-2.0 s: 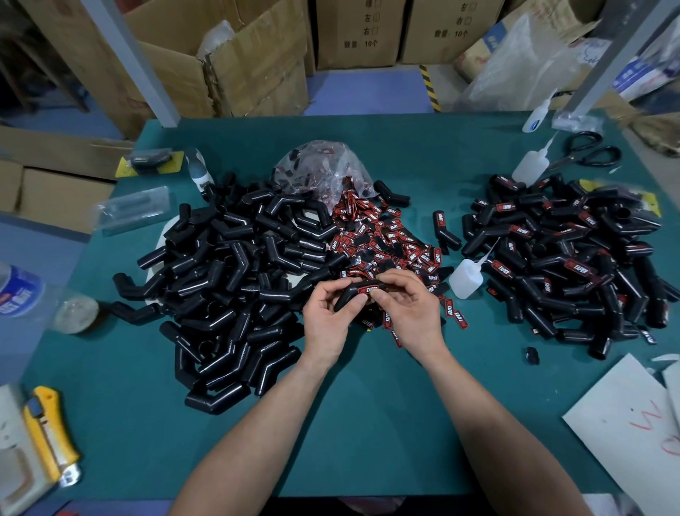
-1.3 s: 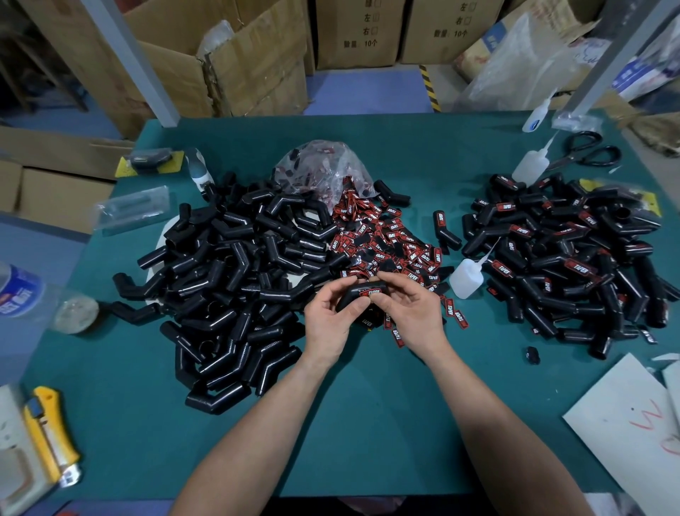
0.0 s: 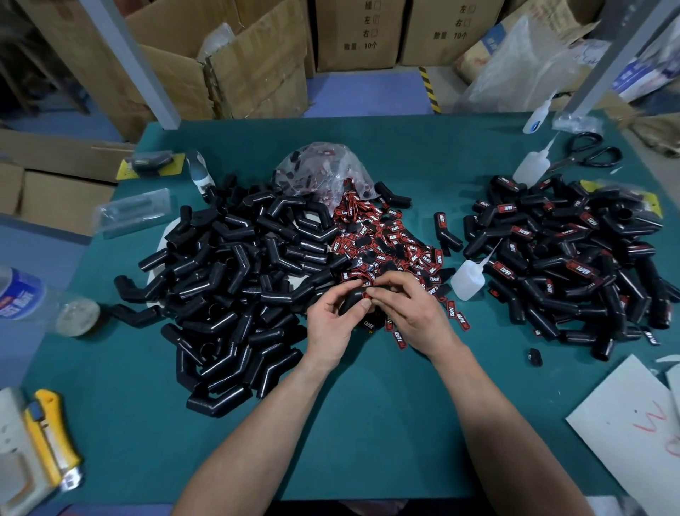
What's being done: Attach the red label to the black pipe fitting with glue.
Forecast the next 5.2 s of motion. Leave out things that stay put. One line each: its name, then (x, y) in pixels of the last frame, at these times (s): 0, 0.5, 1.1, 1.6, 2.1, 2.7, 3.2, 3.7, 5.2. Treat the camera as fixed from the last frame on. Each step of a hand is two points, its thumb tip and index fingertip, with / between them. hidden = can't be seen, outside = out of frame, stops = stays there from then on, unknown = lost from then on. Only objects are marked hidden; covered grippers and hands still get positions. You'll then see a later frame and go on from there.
left hand: (367, 301)/(363, 280) (359, 292)/(360, 283) (355, 295)/(359, 287) (360, 296)/(365, 287) (360, 296)/(361, 286) (361, 301)/(360, 292) (360, 303)/(357, 293) (360, 298)/(361, 288) (359, 298)/(365, 287)

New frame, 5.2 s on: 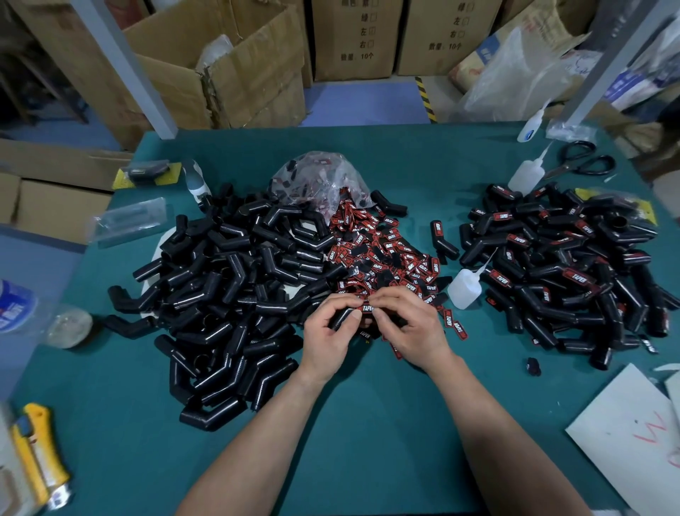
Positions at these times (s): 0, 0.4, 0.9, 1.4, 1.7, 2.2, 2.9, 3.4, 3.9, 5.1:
left hand: (356, 308)/(361, 297) (355, 304)/(360, 296) (340, 304)/(356, 295) (353, 310)/(357, 298) (356, 310)/(355, 295) stops

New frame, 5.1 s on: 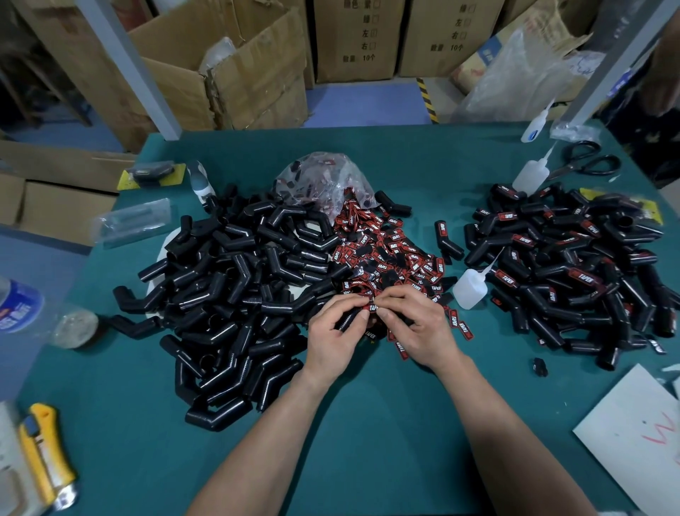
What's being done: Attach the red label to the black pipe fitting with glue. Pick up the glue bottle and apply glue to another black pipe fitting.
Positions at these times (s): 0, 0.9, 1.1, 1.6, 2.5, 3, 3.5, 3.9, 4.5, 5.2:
black angled pipe fitting: (365, 310) (405, 238) (412, 240) stops
white glue bottle with needle nozzle: (471, 288) (471, 288) (471, 288) (471, 288) (438, 297) (441, 302) (471, 293) (462, 293) (465, 296) (467, 299)
left hand: (364, 310)/(368, 300) (346, 303)/(350, 293) (330, 307)/(330, 279) (344, 304)/(341, 289) (365, 312)/(365, 291) (363, 318)/(359, 296) (362, 309)/(356, 289) (362, 310)/(356, 287) (363, 312)/(358, 289) (366, 314)/(360, 292)
right hand: (382, 306)/(378, 297) (414, 258)/(417, 259) (420, 251)/(415, 251) (463, 301)/(495, 274) (431, 305)/(442, 292) (435, 308)/(440, 295) (468, 292)/(465, 280) (459, 291)/(458, 282) (460, 297)/(463, 285) (465, 298)/(464, 292)

